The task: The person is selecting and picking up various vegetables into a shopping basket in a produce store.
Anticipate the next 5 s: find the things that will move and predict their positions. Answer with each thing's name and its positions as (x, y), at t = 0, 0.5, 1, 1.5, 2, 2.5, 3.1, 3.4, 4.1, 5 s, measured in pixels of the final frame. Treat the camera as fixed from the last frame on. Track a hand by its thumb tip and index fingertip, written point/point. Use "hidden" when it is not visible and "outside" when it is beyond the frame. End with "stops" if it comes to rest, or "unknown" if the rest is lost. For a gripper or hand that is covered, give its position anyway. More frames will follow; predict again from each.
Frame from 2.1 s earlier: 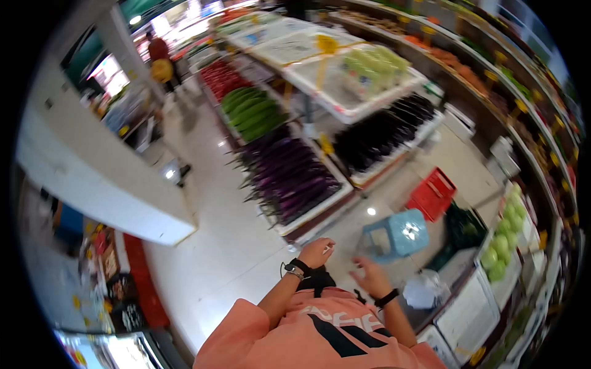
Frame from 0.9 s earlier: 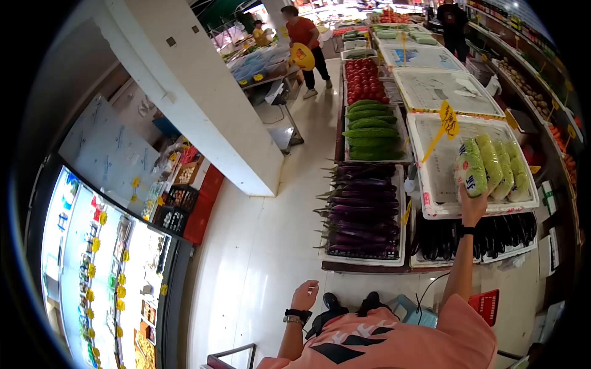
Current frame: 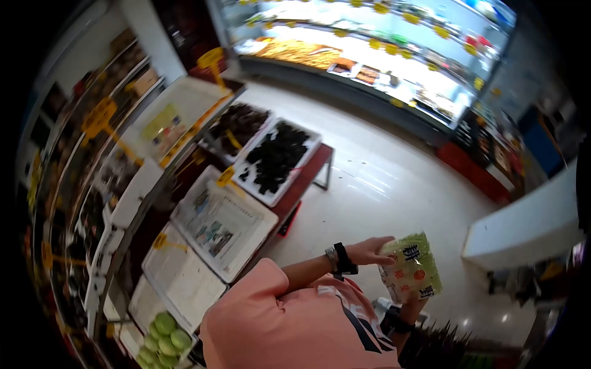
wrapped pack of baby cabbage: (409, 268) (346, 175) (275, 129) (136, 76) (139, 119) (139, 124) (139, 118) (139, 118) (148, 124) (147, 121)
left hand: (394, 262)/(399, 250) (339, 191)/(328, 176) (290, 160)/(267, 157) (170, 142)/(150, 139) (173, 152)/(163, 151) (169, 150)/(164, 151) (162, 142)/(154, 152) (165, 142)/(148, 149) (166, 149)/(158, 152) (167, 153)/(160, 153)
right hand: (413, 291)/(426, 279) (363, 201)/(363, 183) (297, 151)/(275, 140) (163, 84)/(156, 68) (162, 116)/(155, 114) (159, 116)/(157, 118) (184, 130)/(181, 123) (173, 129)/(180, 125) (173, 105)/(178, 107) (167, 116)/(161, 111)

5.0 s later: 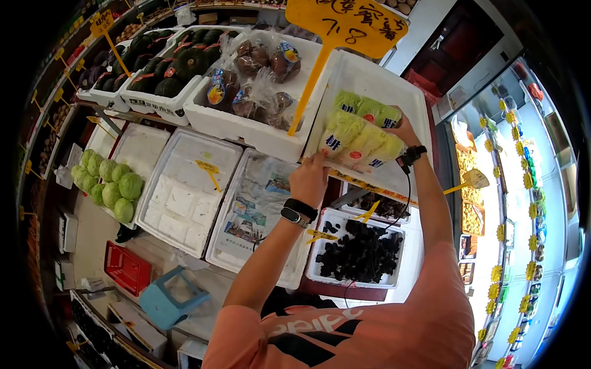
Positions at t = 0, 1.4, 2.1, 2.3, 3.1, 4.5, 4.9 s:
left hand: (327, 169)/(323, 156) (327, 170)/(322, 156) (340, 313)/(341, 308) (310, 348)/(310, 342) outside outside unknown
right hand: (380, 128)/(383, 110) (406, 196)/(406, 182) (323, 337)/(316, 325) (307, 363)/(294, 353) outside unknown

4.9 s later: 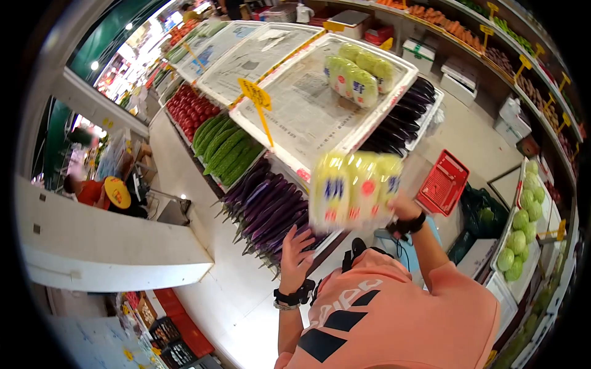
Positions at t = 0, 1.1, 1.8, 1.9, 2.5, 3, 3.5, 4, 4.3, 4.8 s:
wrapped pack of baby cabbage: (356, 190) (276, 281) (277, 263) (275, 265) (271, 274) (304, 308) outside outside outside outside
wrapped pack of baby cabbage: (351, 81) (353, 77) (357, 75) (364, 74) (438, 126) outside outside outside hidden hidden
wrapped pack of baby cabbage: (369, 65) (368, 56) (366, 51) (369, 49) (401, 96) (420, 347) outside outside hidden hidden
left hand: (313, 255)/(299, 230) (268, 303)/(266, 285) (263, 285)/(267, 265) (261, 286)/(266, 267) (255, 291)/(265, 272) (279, 302)/(301, 289) outside outside outside outside
right hand: (382, 204)/(372, 185) (360, 91)/(373, 68) (367, 84)/(374, 66) (374, 77)/(380, 65) (442, 150)/(425, 131) outside/(420, 367) outside outside unknown

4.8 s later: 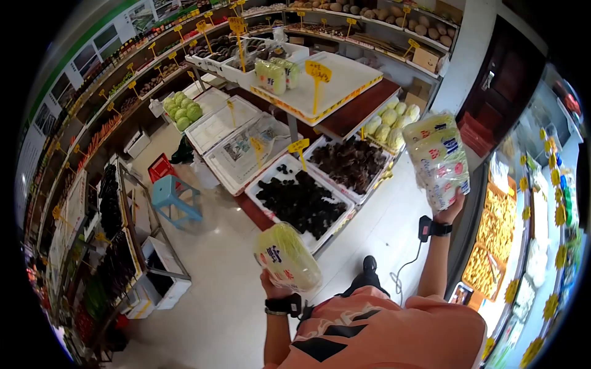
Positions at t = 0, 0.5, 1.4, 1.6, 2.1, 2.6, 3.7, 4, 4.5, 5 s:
wrapped pack of baby cabbage: (287, 258) (361, 198) (367, 147) (374, 140) (397, 139) (399, 149) (340, 74) (307, 85) (299, 87) (304, 91)
wrapped pack of baby cabbage: (441, 169) (438, 112) (355, 64) stops
wrapped pack of baby cabbage: (430, 134) (435, 84) (364, 61) (372, 56) stops
left hand: (260, 272)/(274, 254) (352, 200)/(356, 189) (369, 148)/(361, 146) (380, 140)/(370, 139) (410, 137)/(397, 138) (413, 144)/(398, 151) (322, 113)/(302, 106) (323, 114)/(310, 111) (326, 110)/(309, 109) (322, 104)/(301, 110)
right hand: (458, 188)/(453, 174) (452, 118)/(443, 113) (364, 57)/(359, 64) (376, 63)/(371, 62) (468, 58)/(463, 51) (468, 64)/(466, 61) (353, 74)/(348, 61) (316, 88)/(314, 74) (309, 91)/(304, 77) (344, 79)/(337, 62)

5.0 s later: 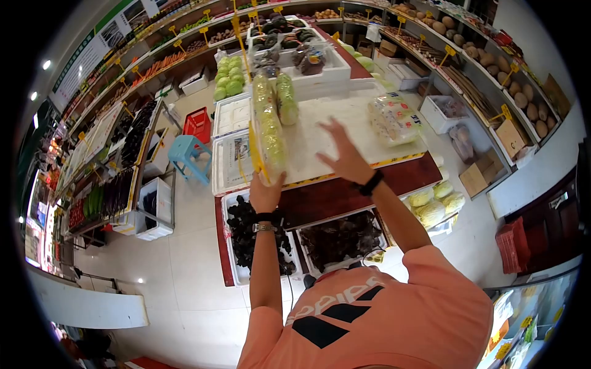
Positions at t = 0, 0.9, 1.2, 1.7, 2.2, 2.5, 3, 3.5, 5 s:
wrapped pack of baby cabbage: (395, 118) (395, 118) (395, 118) (395, 118) (392, 115) (374, 124) (355, 124) (289, 135) (296, 141)
left hand: (284, 173)/(258, 169) (254, 187)/(237, 172) unknown
right hand: (319, 156)/(321, 124) (268, 163)/(270, 139) unknown

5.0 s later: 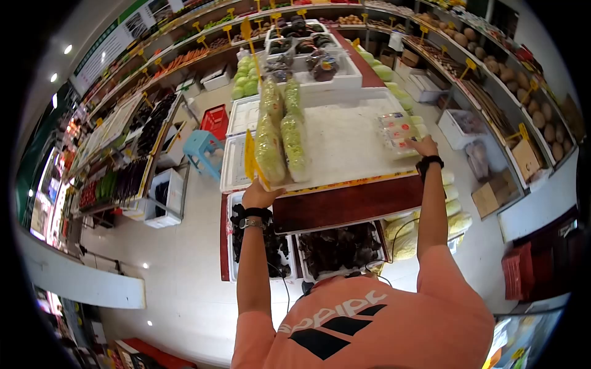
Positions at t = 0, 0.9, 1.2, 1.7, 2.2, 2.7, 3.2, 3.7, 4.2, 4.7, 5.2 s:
wrapped pack of baby cabbage: (399, 135) (375, 122) (353, 113) (304, 95) (309, 102) (309, 102) (309, 102) (309, 102) hidden hidden hidden
left hand: (281, 191)/(266, 182) (284, 191)/(264, 184) (282, 191)/(268, 184) (283, 191)/(266, 185) (284, 192)/(265, 185) (284, 191)/(263, 186) (274, 204)/(255, 200) (274, 331)/(276, 324) (195, 324)/(196, 320) (163, 326)/(163, 326) (140, 268)/(139, 267)
right hand: (405, 142)/(424, 138) (370, 142)/(385, 119) (352, 134)/(363, 108) (301, 110)/(309, 89) (310, 130)/(317, 103) (428, 206)/(430, 196) (373, 288)/(374, 276) (263, 359)/(258, 347) (210, 339)/(211, 332) (164, 307)/(166, 304) (143, 242)/(148, 240)

